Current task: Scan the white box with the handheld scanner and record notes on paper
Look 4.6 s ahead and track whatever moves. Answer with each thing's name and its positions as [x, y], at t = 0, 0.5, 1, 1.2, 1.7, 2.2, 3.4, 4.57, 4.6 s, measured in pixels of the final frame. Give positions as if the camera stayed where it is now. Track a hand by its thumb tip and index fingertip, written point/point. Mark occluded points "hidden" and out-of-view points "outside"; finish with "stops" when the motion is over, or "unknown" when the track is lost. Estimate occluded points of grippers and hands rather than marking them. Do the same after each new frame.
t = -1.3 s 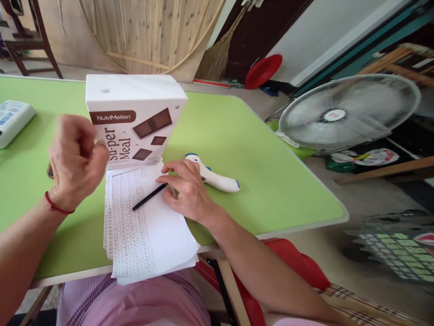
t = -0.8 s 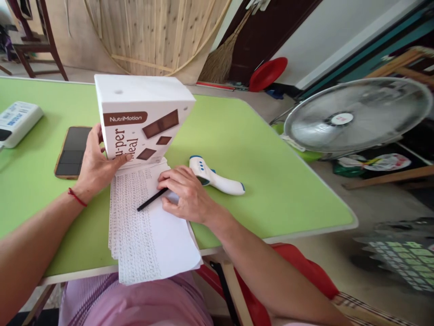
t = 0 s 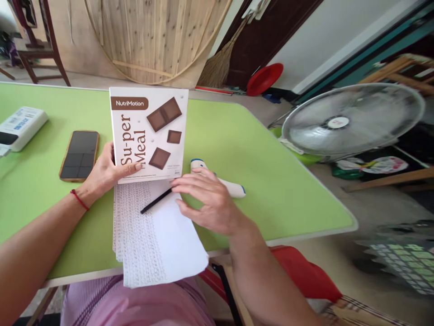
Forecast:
white NutriMotion Super Meal box: [149, 134] [152, 138] [157, 139] [153, 138] [152, 138] [157, 136] [157, 137] [151, 134] [151, 134]
white and blue handheld scanner: [218, 182] [214, 176] [240, 134] [245, 126] [170, 203] [171, 201] [170, 203] [209, 188] [209, 188]
left hand: [146, 166]/[136, 145] [145, 170]/[127, 144] [145, 176]/[128, 146] [146, 175]/[129, 148] [144, 176]/[132, 144] [147, 175]/[138, 145] [144, 179]/[135, 142] [140, 166]/[127, 132] [141, 167]/[127, 131]
right hand: [181, 193]/[174, 193] [208, 180]/[209, 168] [225, 148]/[209, 130] [216, 138]/[208, 118] [162, 216]/[158, 209] [165, 213]/[158, 208] [168, 214]/[162, 214] [208, 190]/[198, 178] [204, 187]/[192, 177]

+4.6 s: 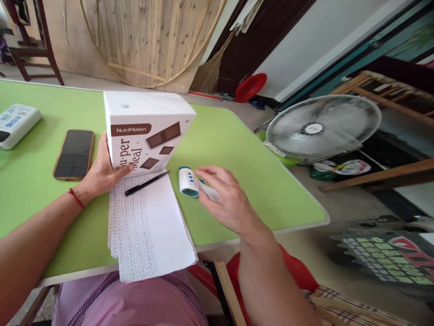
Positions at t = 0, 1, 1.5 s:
black pen: [147, 183] [185, 186] [181, 187]
right hand: [196, 186]/[185, 177] [154, 186]/[156, 185] [153, 184]/[154, 186]

